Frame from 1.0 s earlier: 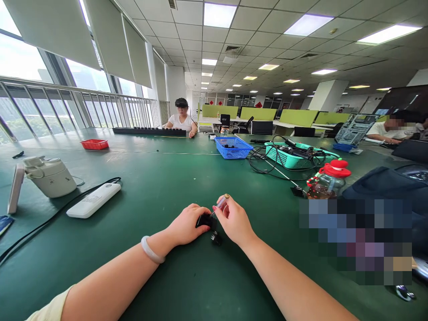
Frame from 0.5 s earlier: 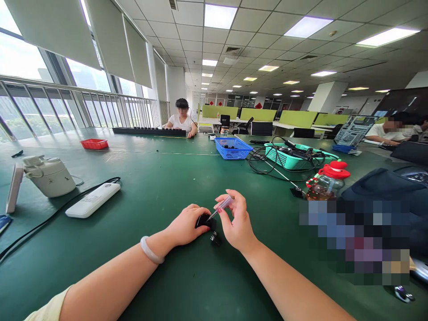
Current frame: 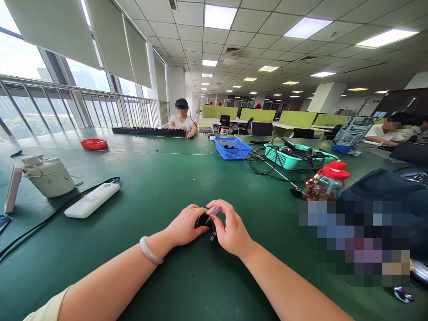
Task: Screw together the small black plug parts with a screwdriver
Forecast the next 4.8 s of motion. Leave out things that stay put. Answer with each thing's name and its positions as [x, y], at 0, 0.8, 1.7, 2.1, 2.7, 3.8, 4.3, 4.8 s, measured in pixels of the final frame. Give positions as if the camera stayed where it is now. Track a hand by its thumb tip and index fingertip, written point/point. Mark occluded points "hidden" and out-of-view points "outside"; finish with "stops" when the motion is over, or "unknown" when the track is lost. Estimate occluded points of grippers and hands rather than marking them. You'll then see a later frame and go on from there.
small clear-handled screwdriver: [213, 212] [209, 216] [217, 211] [222, 205] [223, 203] [233, 198] stops
flat black plug cover: [199, 221] [199, 221] [199, 221] [199, 221] [199, 221] [199, 208] hidden hidden
left hand: [218, 226]/[221, 218] [217, 224]/[217, 220] [218, 226]/[221, 215] [218, 226]/[221, 214] [217, 225]/[221, 214] [207, 207]/[212, 204] [226, 236]/[226, 212] [223, 231]/[226, 225]
right hand: [226, 213]/[221, 202] [223, 217]/[213, 208] [228, 210]/[228, 199] [233, 202]/[234, 192] [233, 200]/[236, 188] [243, 195]/[251, 183] [242, 196]/[247, 183] [242, 196]/[247, 183]

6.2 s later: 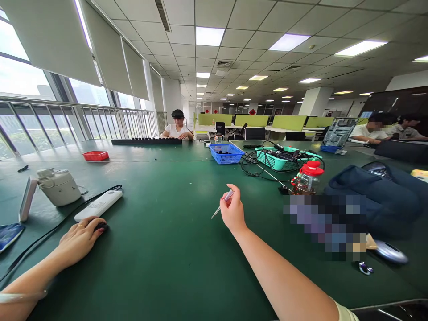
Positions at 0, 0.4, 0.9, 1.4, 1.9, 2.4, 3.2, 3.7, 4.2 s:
black plug housing: [102, 227] [94, 226] [85, 224] [86, 225] [89, 226] [90, 228] [89, 225] [88, 227] [94, 227]
left hand: [113, 222]/[116, 220] [107, 222]/[109, 218] [96, 218]/[97, 210] [95, 219]/[100, 212] [98, 217]/[101, 211] [96, 218]/[101, 214] [94, 217]/[97, 212] [93, 219]/[100, 212] [100, 218]/[107, 213]

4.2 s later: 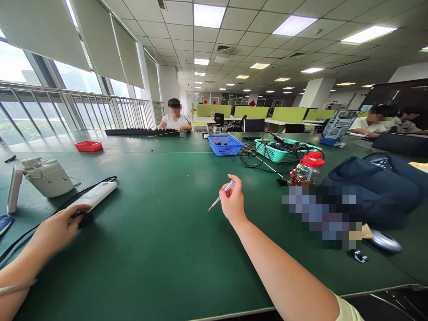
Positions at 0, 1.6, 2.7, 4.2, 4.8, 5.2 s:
black plug housing: [85, 219] [80, 223] [81, 221] [204, 206] stops
right hand: [231, 188]/[236, 176] [231, 188]/[235, 176] [231, 189]/[235, 177] [237, 179]/[240, 183] [229, 182]/[230, 193] [222, 188]/[226, 201]

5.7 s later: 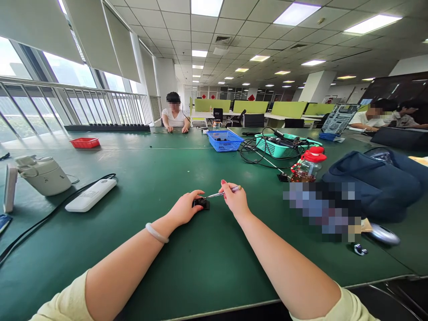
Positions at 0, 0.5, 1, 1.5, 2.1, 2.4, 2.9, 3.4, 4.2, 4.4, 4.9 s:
small clear-handled screwdriver: [223, 192] [223, 191] [223, 190] [223, 189] [222, 191] [230, 179] [224, 188] stops
right hand: [230, 178]/[229, 192] [229, 177]/[231, 190] [233, 174]/[230, 188] [232, 176]/[234, 185] [233, 177]/[236, 185] [248, 175]/[247, 177] [233, 177]/[234, 182] [233, 180]/[234, 183] [231, 179]/[233, 184] [230, 180]/[233, 182] [233, 177]/[237, 174]

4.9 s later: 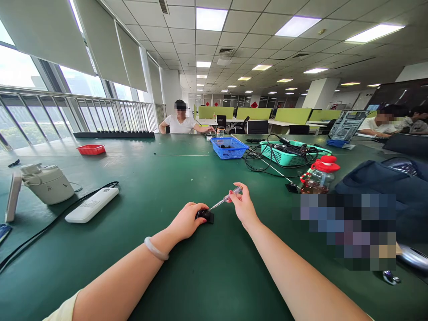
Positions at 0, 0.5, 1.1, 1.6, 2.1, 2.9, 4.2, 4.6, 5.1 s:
small clear-handled screwdriver: [226, 198] [225, 200] [220, 206] [227, 200] [224, 203] [219, 205] [214, 201] [230, 194] [230, 196]
left hand: [215, 216]/[219, 208] [214, 216]/[219, 207] [214, 217]/[219, 208] [215, 216]/[219, 208] [215, 219]/[218, 208] [214, 218]/[218, 208] [216, 216]/[219, 208] [203, 205]/[213, 198] [219, 222]/[216, 203]
right hand: [238, 187]/[242, 183] [236, 189]/[241, 191] [233, 193]/[237, 195] [240, 188]/[242, 187] [236, 194]/[235, 189] [229, 202]/[225, 192] [222, 199]/[220, 188] [242, 191]/[246, 181] [243, 189]/[247, 180]

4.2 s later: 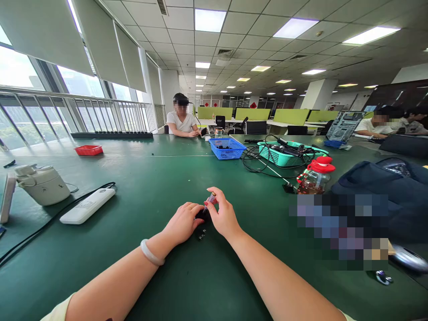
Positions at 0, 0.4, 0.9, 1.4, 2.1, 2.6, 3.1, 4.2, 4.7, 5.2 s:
small clear-handled screwdriver: [210, 202] [226, 195] [226, 197] [226, 197] [224, 198] [224, 199] [223, 201] stops
black plug housing: [203, 218] [201, 216] [201, 216] [200, 217] [81, 227] [75, 228] stops
left hand: [212, 217]/[216, 208] [199, 206]/[209, 198] [215, 222]/[212, 203] [212, 216]/[214, 213] [101, 218]/[98, 214] unknown
right hand: [218, 200]/[216, 188] [238, 191]/[242, 182] [239, 190]/[243, 181] [238, 190]/[241, 180] [238, 190]/[241, 181] [238, 191]/[240, 181] stops

